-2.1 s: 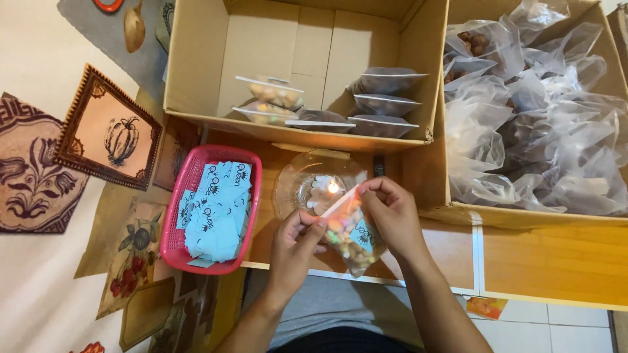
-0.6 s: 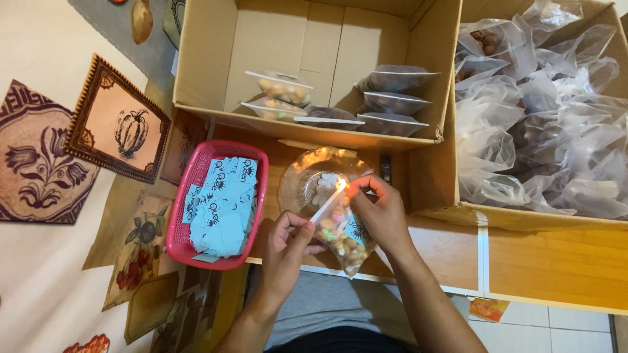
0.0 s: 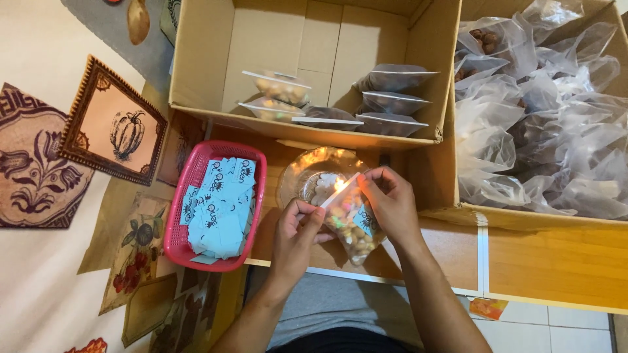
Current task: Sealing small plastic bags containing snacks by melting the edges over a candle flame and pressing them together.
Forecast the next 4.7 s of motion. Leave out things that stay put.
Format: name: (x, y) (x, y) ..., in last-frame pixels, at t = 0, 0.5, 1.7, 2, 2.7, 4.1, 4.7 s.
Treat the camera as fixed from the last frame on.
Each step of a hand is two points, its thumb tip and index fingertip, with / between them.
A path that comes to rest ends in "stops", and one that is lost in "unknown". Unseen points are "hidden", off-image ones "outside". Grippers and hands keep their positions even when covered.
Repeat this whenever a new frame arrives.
clear bag of colorful snacks: (351, 218) (345, 223) (351, 264) (354, 268) (352, 280) (352, 191) (277, 19)
left hand: (321, 209)/(319, 214) (313, 215)/(312, 222) (324, 275)/(321, 279) (330, 278)/(328, 280) (328, 284)/(329, 279) (323, 161)/(329, 165) outside
right hand: (363, 178)/(361, 180) (356, 184)/(354, 187) (387, 231)/(367, 246) (385, 236)/(365, 246) (387, 267)/(382, 268) (366, 235)/(345, 164) outside

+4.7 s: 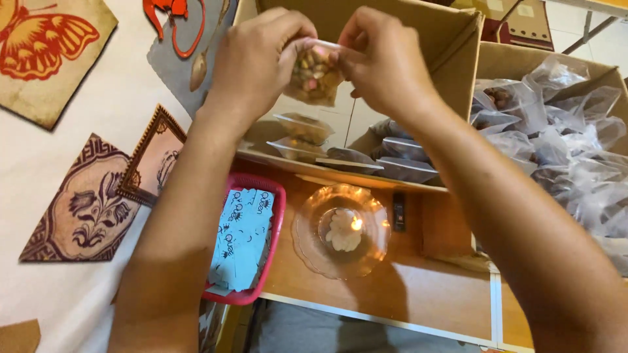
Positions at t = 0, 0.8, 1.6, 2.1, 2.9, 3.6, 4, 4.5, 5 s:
clear bag of colorful snacks: (314, 73) (312, 103) stops
clear bag of dark brown snacks: hidden hidden hidden (556, 250) outside (428, 324) (448, 319) (457, 327) (431, 324)
left hand: (307, 39)/(309, 41) (292, 94)/(295, 93) (467, 225)/(477, 223) (516, 256)/(529, 240) outside outside/(404, 330) outside outside outside/(434, 336)
right hand: (335, 52)/(344, 52) (331, 104)/(330, 98) (481, 256)/(498, 264) (569, 268)/(571, 262) (564, 298)/(590, 262) outside/(423, 305) (430, 352)/(419, 309) (466, 352)/(438, 310) (417, 340)/(406, 300)

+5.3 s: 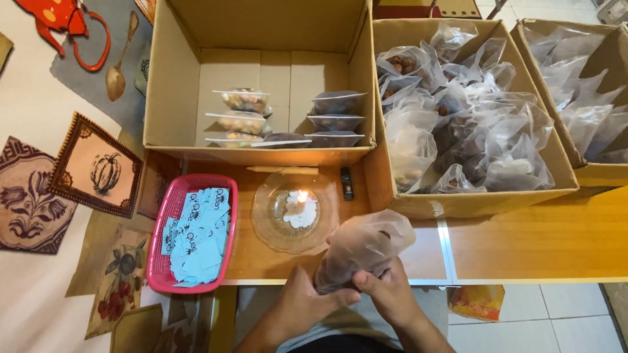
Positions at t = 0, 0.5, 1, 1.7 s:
left hand: (361, 293)/(361, 277) (358, 289)/(322, 295) (359, 292)/(348, 271) (347, 258)/(347, 237)
right hand: (356, 275)/(339, 240) (340, 281)/(337, 251) (348, 277)/(346, 248) (356, 269)/(358, 261)

